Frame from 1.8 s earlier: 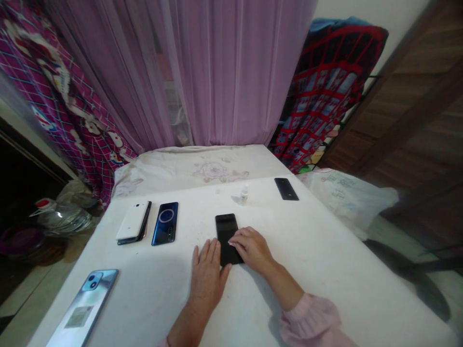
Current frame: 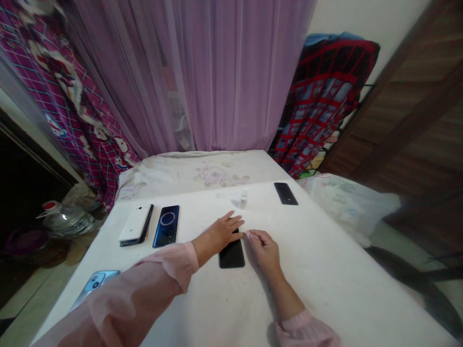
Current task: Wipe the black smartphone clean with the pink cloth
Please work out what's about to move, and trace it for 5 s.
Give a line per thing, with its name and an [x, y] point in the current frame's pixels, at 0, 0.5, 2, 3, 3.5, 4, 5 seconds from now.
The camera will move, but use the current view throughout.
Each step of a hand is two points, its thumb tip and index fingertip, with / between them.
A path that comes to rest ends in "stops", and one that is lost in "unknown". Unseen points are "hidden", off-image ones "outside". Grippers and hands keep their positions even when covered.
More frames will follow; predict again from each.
black smartphone: [231, 245] [227, 237] [228, 253] [230, 250] stops
small pink cloth: [249, 234] [253, 231] [227, 227] [249, 236] [241, 228] [249, 230] [225, 269]
left hand: [229, 240]/[245, 239] [219, 249]/[217, 231] [225, 269]/[221, 242] [225, 269]/[221, 241] [224, 268]/[221, 241] [225, 274]/[218, 242] [221, 274]/[219, 246]
right hand: [250, 234]/[247, 233] [254, 232]/[252, 229] [228, 230]/[224, 232] [250, 236]/[246, 235] [242, 228]/[238, 228] [250, 231]/[247, 230] [230, 267]/[223, 265]

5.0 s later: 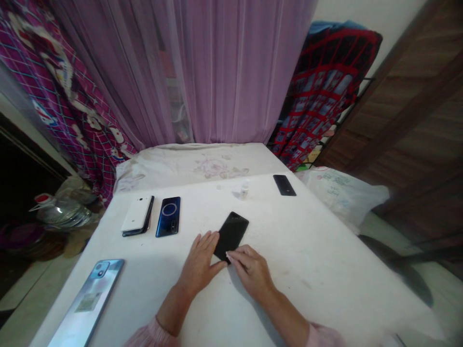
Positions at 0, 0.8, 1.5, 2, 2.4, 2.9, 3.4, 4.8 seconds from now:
small pink cloth: [229, 255] [247, 224] [246, 224] [243, 224] [242, 235] [242, 231] stops
left hand: [224, 260]/[221, 234] [217, 253]/[212, 227] [220, 252]/[215, 229] [214, 253]/[213, 229] [239, 251]/[228, 226] stops
right hand: [234, 253]/[227, 251] [250, 223]/[246, 221] [246, 227]/[241, 225] [245, 224]/[240, 223] [245, 236]/[240, 234] [246, 233]/[240, 231] [245, 226]/[239, 225] [243, 228]/[239, 229]

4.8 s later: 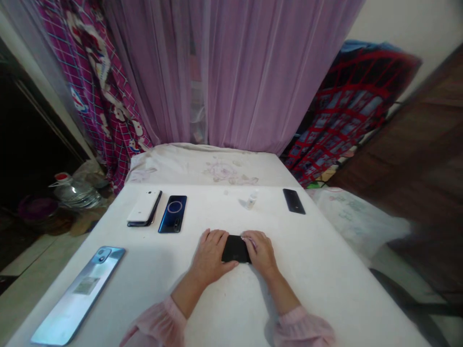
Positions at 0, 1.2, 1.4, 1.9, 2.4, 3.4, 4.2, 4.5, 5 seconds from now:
small pink cloth: [245, 238] [246, 233] [245, 236] [244, 256] [245, 256] [254, 255] [255, 253] [247, 260] [246, 247]
left hand: [236, 261]/[232, 236] [231, 261]/[229, 235] [228, 261]/[225, 234] [227, 260]/[225, 234] [227, 260]/[225, 234] [234, 262]/[228, 236] [234, 267]/[228, 238] stops
right hand: [246, 239]/[241, 239] [248, 235]/[243, 234] [247, 235]/[242, 235] [250, 257]/[243, 257] [250, 256]/[243, 254] [257, 255]/[250, 253] [257, 255]/[251, 251] [250, 259]/[244, 257] [249, 248]/[243, 248]

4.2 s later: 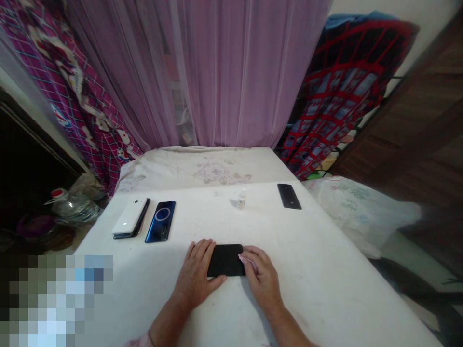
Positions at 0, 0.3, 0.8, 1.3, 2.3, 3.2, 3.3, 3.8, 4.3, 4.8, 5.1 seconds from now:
small pink cloth: [242, 258] [235, 265] [234, 252] [231, 250] [225, 250] [236, 251] [236, 250] [234, 251] [232, 248] [234, 247] [218, 249]
left hand: [222, 274]/[216, 244] [222, 279]/[216, 247] [222, 276]/[216, 247] [220, 277]/[215, 248] [217, 280]/[214, 248] [210, 279]/[205, 246] [207, 280]/[202, 247] [203, 282]/[201, 248] stops
right hand: [245, 260]/[239, 256] [238, 265]/[232, 263] [237, 253]/[231, 252] [234, 254]/[229, 253] [227, 251]/[222, 250] [238, 250]/[234, 249] [238, 250]/[234, 249] [235, 249]/[231, 248] [233, 248]/[229, 248] [234, 248]/[231, 246] [222, 249]/[218, 248]

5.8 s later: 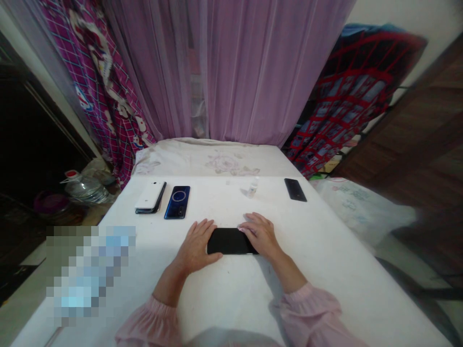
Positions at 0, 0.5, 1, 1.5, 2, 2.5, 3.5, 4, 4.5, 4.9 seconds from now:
small pink cloth: [241, 227] [236, 228] [249, 241] [247, 234] [246, 229] [244, 228] [250, 253] [249, 253] [243, 253] [240, 231]
right hand: [243, 228]/[238, 228] [240, 227]/[235, 227] [251, 241]/[246, 240] [249, 234]/[244, 234] [248, 229]/[243, 229] [247, 229]/[243, 230] [253, 252]/[247, 252] [251, 252]/[245, 253] [245, 251]/[240, 252] [241, 231]/[237, 232]

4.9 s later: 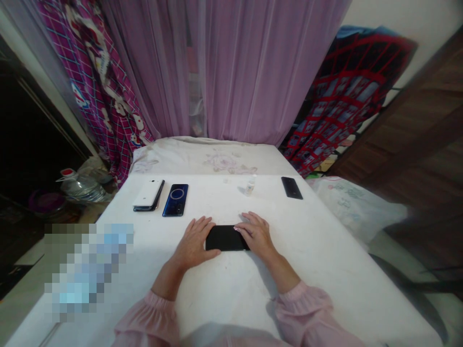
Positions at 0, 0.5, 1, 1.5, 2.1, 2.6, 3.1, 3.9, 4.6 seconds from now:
small pink cloth: [237, 227] [239, 225] [244, 239] [249, 232] [231, 227] [221, 225] [218, 228] [232, 233] [236, 232]
right hand: [238, 228]/[234, 228] [241, 227]/[237, 227] [246, 238]/[242, 238] [252, 232]/[247, 231] [233, 227]/[229, 227] [224, 226]/[220, 226] [222, 228]/[217, 228] [234, 231]/[229, 232] [239, 233]/[234, 233]

